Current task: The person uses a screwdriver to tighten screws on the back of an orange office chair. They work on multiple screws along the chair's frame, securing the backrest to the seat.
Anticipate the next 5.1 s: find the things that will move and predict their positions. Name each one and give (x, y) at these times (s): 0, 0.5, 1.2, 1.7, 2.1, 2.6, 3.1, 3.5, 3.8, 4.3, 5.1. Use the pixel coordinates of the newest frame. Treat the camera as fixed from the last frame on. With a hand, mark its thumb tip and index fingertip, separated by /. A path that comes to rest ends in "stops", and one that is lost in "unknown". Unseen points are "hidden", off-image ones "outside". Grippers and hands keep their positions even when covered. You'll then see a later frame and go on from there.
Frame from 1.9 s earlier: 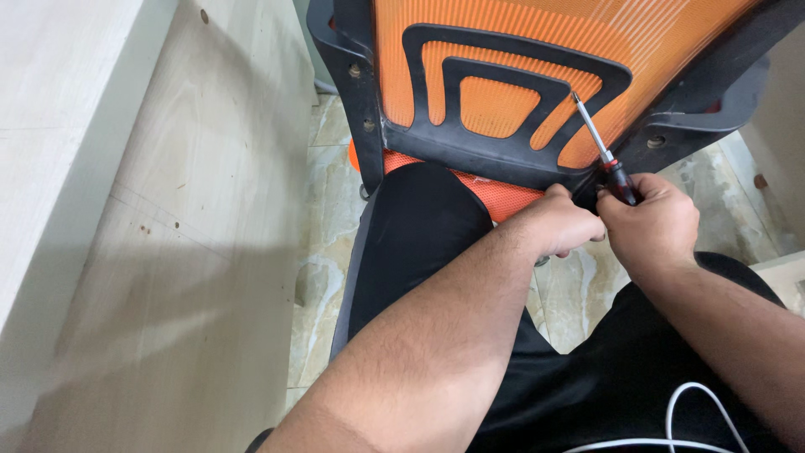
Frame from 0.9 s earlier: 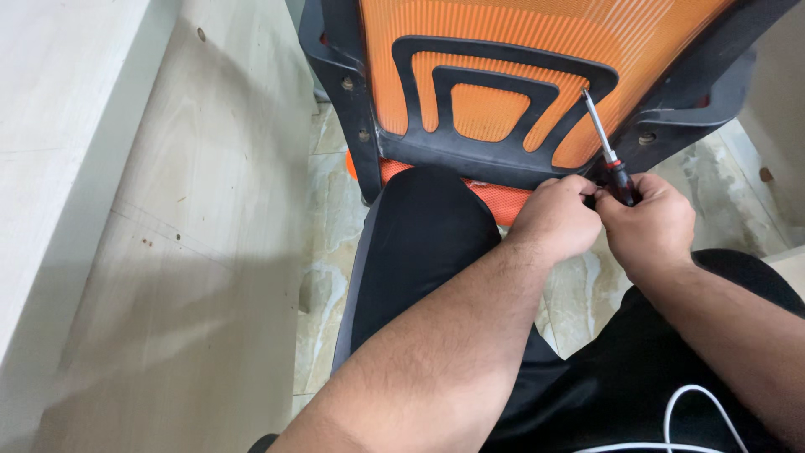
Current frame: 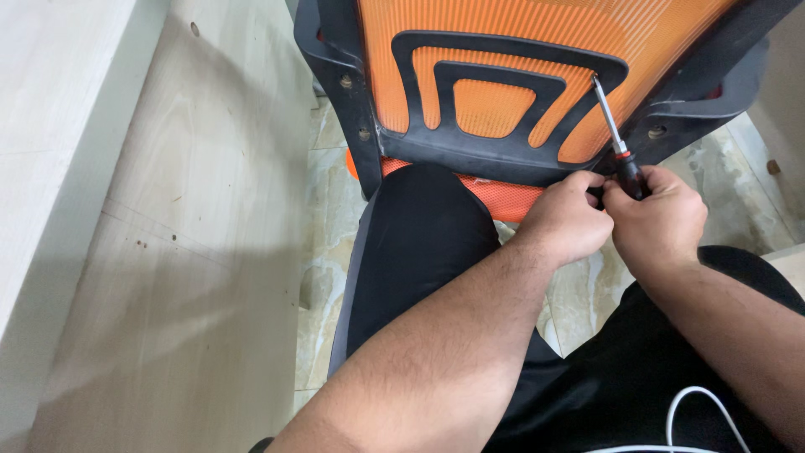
screwdriver with black and red handle: (623, 151) (618, 152) (619, 157) (623, 182) (643, 199) (653, 214) (648, 205) (657, 215) (649, 212) (642, 208) (632, 199)
small metal screw: hidden hidden hidden (612, 169) (612, 169) (612, 169) (612, 169) (612, 169) (618, 160) (617, 157) (608, 152)
left hand: (601, 220)/(599, 180) (603, 218)/(599, 179) (588, 216)/(572, 181) (592, 215)/(573, 175) (592, 208)/(580, 168) (597, 204)/(586, 160) (599, 205)/(584, 151) (605, 208)/(582, 150) (606, 209)/(583, 149) (610, 210)/(581, 150) (606, 203)/(577, 149)
right hand: (611, 184)/(620, 182) (609, 182)/(621, 179) (606, 190)/(621, 193) (622, 210)/(620, 215) (650, 225)/(642, 219) (663, 234)/(652, 236) (657, 229)/(647, 233) (666, 237)/(657, 237) (659, 233)/(651, 236) (651, 231)/(639, 234) (646, 218)/(638, 226)

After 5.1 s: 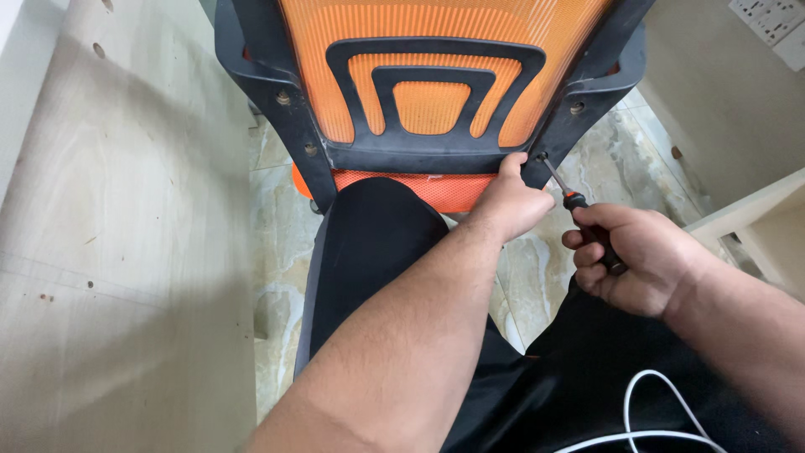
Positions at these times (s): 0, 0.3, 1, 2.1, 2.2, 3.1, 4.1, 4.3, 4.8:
screwdriver with black and red handle: (571, 196) (572, 206) (574, 205) (575, 217) (567, 214) (570, 221) (571, 213) stops
left hand: (549, 202)/(520, 152) (575, 182)/(570, 212) (533, 178)/(493, 179) (529, 194)/(496, 179) (529, 195)/(496, 180) (527, 188)/(498, 183) (519, 184)/(509, 187) (534, 178)/(524, 181) (534, 185)/(536, 158)
right hand: (585, 213)/(579, 221) (580, 208)/(562, 222) (593, 216)/(576, 227) (577, 231)/(575, 250) (578, 221)/(562, 237) (570, 221)/(563, 247) (581, 212)/(567, 235) stops

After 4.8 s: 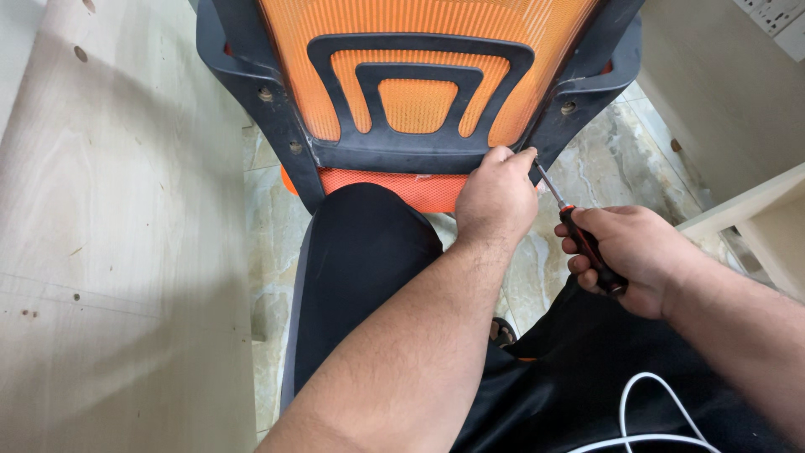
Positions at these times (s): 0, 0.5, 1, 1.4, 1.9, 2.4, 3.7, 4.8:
left hand: (528, 182)/(531, 154) (535, 182)/(531, 161) (537, 187)/(538, 151) (543, 184)/(536, 156) (539, 184)/(533, 166) (530, 188)/(529, 176) (538, 201)/(527, 172) (531, 173)/(530, 159)
right hand: (576, 211)/(562, 233) (573, 211)/(561, 234) (577, 218)/(563, 240) (577, 218)/(563, 240) (576, 215)/(564, 239) (578, 215)/(565, 239) (583, 209)/(569, 230) (587, 219)/(577, 243)

